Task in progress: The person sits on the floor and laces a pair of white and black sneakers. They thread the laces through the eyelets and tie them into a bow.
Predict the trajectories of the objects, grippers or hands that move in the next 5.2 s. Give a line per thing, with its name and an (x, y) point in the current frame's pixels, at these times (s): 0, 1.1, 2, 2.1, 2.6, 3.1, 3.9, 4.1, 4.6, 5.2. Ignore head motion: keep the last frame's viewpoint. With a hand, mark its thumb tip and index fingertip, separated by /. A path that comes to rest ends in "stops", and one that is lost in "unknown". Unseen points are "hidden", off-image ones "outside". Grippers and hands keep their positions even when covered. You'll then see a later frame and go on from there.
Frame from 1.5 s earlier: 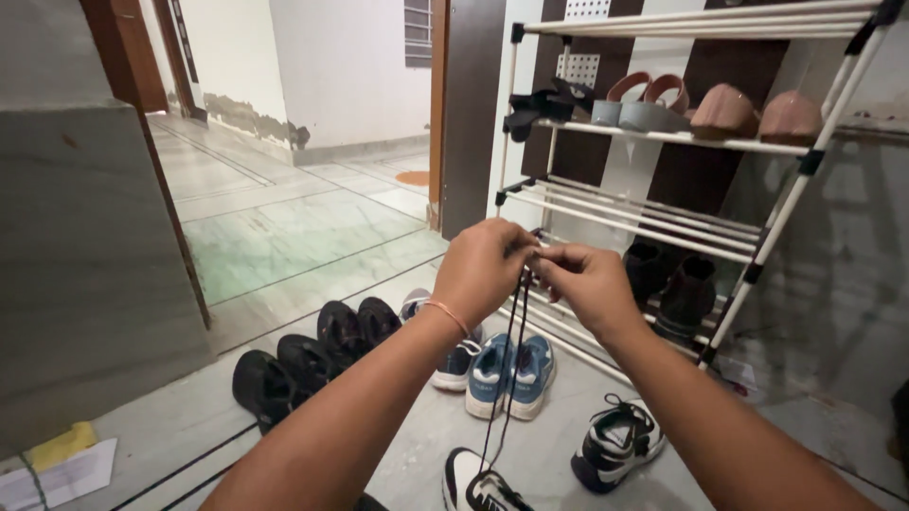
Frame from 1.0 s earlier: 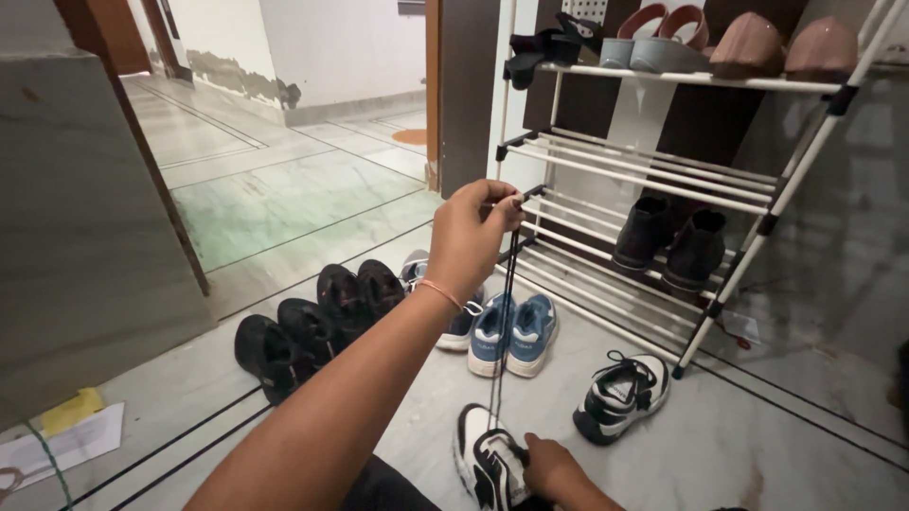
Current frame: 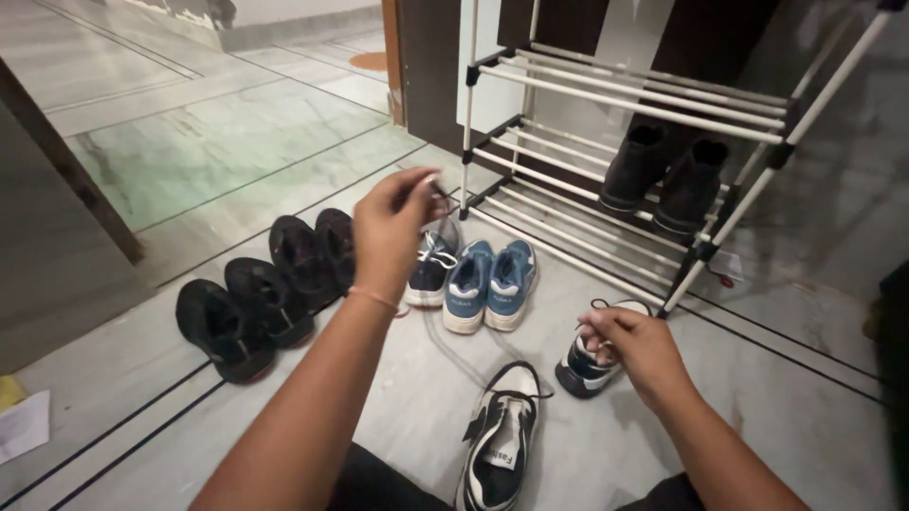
black shoelace: (462, 358) (470, 382) (521, 405) (528, 412) (506, 399) (509, 398) (518, 401) (509, 397) (506, 399) (499, 403)
left hand: (427, 182)/(434, 171) (475, 349)/(483, 352) (431, 328)/(432, 320) (453, 358)/(452, 353) (485, 397)/(488, 394) (483, 402)/(496, 390) (497, 410)/(505, 397) (503, 431)/(504, 387) (496, 420)/(490, 372) (485, 410)/(482, 377)
right hand: (598, 317)/(584, 320) (479, 401)/(482, 384) unknown

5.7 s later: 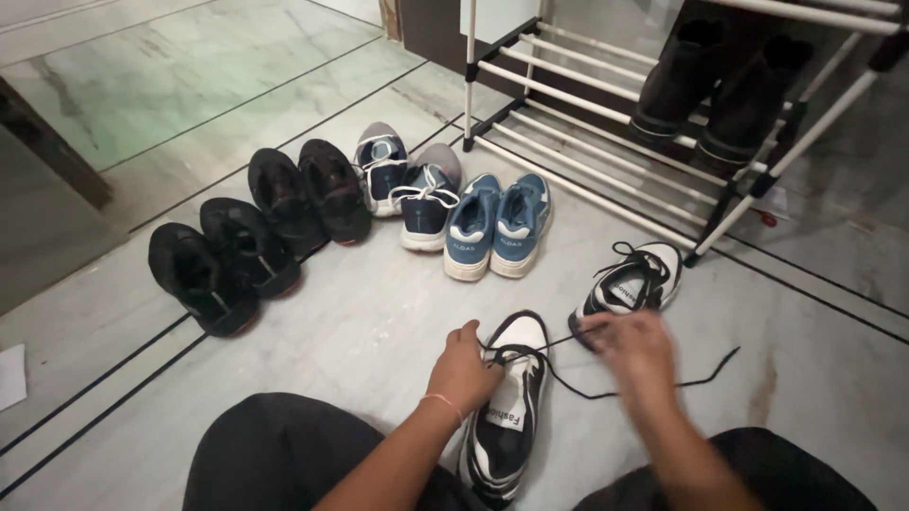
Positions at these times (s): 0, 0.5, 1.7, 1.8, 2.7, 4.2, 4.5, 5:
white and black sneaker: (507, 405) (504, 406) (510, 407) (510, 406) (498, 386) (512, 400) stops
black shoelace: (547, 362) (559, 384) (534, 364) (547, 362) (548, 344) (549, 379) (547, 383) (530, 366)
left hand: (497, 369)/(474, 319) (506, 381)/(473, 340) (495, 386)/(463, 340) (495, 384)/(464, 340) (553, 387)/(548, 356) (517, 366)/(518, 357) stops
right hand: (619, 334)/(615, 336) (607, 355)/(607, 348) (534, 383)/(544, 380) (538, 413)/(548, 409) (567, 333)/(565, 316) (546, 355)/(546, 354) (543, 362)/(543, 359) (554, 369)/(543, 359)

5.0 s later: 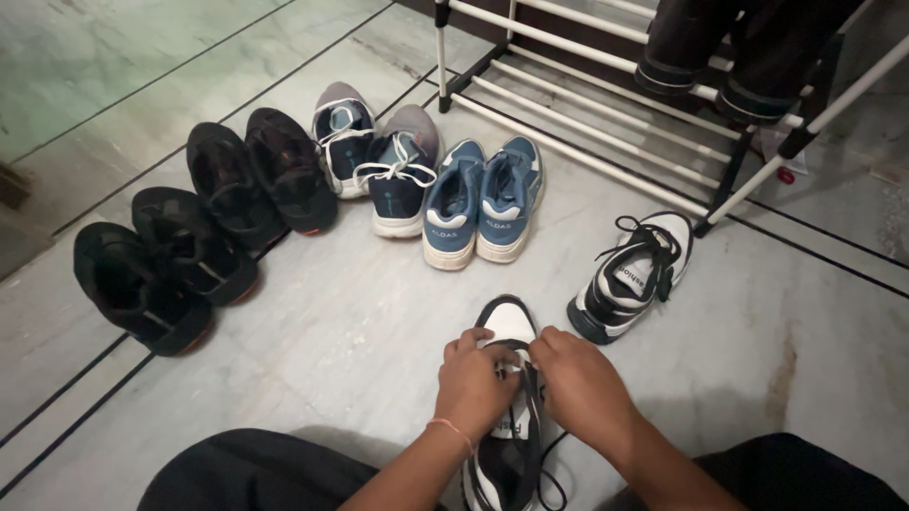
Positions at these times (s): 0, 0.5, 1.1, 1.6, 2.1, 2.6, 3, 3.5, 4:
white and black sneaker: (506, 407) (506, 407) (505, 408) (505, 408) (500, 409) (499, 410) (506, 408) (510, 413) (533, 402)
black shoelace: (525, 372) (525, 373) (532, 381) (533, 379) (525, 368) (514, 362) (458, 358) (515, 364) (542, 374)
left hand: (514, 380)/(516, 364) (513, 374)/(514, 370) (514, 372)/(514, 368) (514, 378)/(515, 367) (509, 380)/(506, 361) (470, 320)/(471, 318) (274, 287)/(272, 285) (517, 382)/(502, 374) (535, 404)/(536, 394)
right hand: (554, 375)/(540, 366) (540, 368)/(536, 365) (530, 361)/(530, 358) (530, 365)/(530, 362) (521, 392)/(534, 330) (521, 401)/(562, 324) (535, 391)/(592, 325) (532, 394)/(566, 330) (551, 380)/(581, 321)

